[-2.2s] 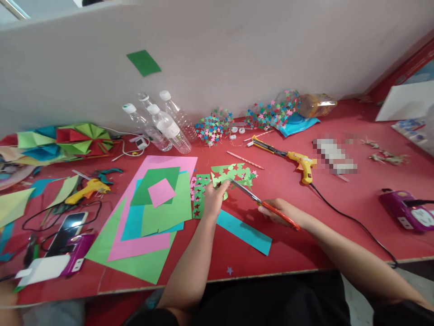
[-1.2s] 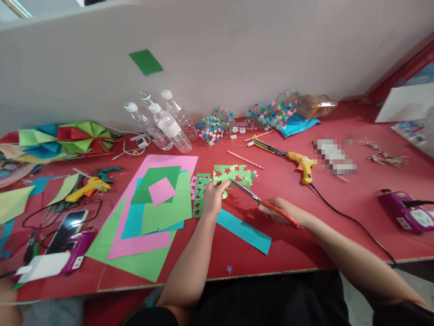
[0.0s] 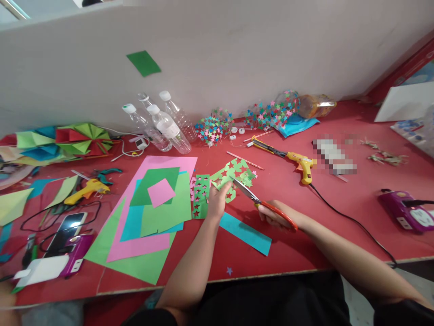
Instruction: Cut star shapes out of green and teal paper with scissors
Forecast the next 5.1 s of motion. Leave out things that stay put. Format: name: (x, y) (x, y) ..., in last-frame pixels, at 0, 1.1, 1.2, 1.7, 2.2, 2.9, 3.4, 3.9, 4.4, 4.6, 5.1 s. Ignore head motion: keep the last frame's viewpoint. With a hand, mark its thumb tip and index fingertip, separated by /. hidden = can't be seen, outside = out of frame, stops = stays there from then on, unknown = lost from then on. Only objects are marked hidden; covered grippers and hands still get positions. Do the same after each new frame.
light green paper with star cutouts: (230, 177) (231, 176) (231, 176) (231, 176) (228, 177) (231, 172) (230, 172) (229, 171) (221, 173) stops
left hand: (230, 181)/(232, 183) (230, 181)/(229, 183) (229, 181)/(229, 183) (229, 182)/(227, 182) (229, 181)/(227, 183) (239, 185)/(237, 180) unknown

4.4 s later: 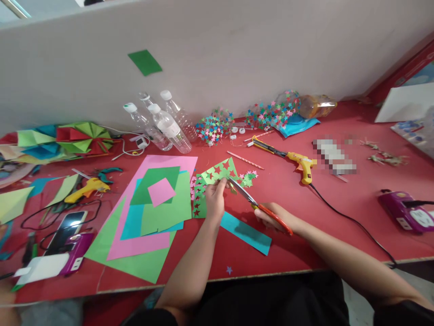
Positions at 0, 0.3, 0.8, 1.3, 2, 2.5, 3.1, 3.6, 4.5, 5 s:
light green paper with star cutouts: (221, 173) (222, 173) (223, 173) (224, 173) (223, 174) (229, 174) (232, 175) (232, 175) (225, 172) (227, 171)

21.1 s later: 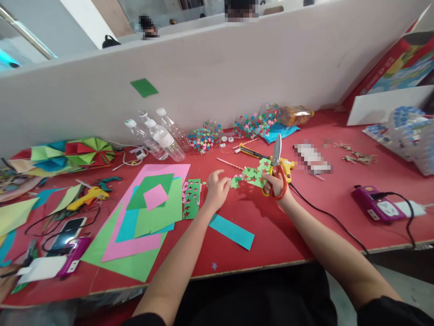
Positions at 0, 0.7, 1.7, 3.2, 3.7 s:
orange-handled scissors: (277, 166) (257, 179) (257, 179) (258, 178) (254, 181)
light green paper with star cutouts: (254, 175) (236, 189) (190, 193) stops
teal paper strip: (232, 232) (232, 232) (231, 230) (220, 228) hidden
left hand: (229, 181)/(230, 185) (233, 195)/(232, 190) (211, 226)/(218, 217) (245, 227)/(244, 220) (242, 200)/(243, 203)
right hand: (260, 174)/(268, 182) (247, 187)/(258, 199) (247, 186)/(259, 198) (249, 185)/(260, 197) (247, 186)/(251, 197)

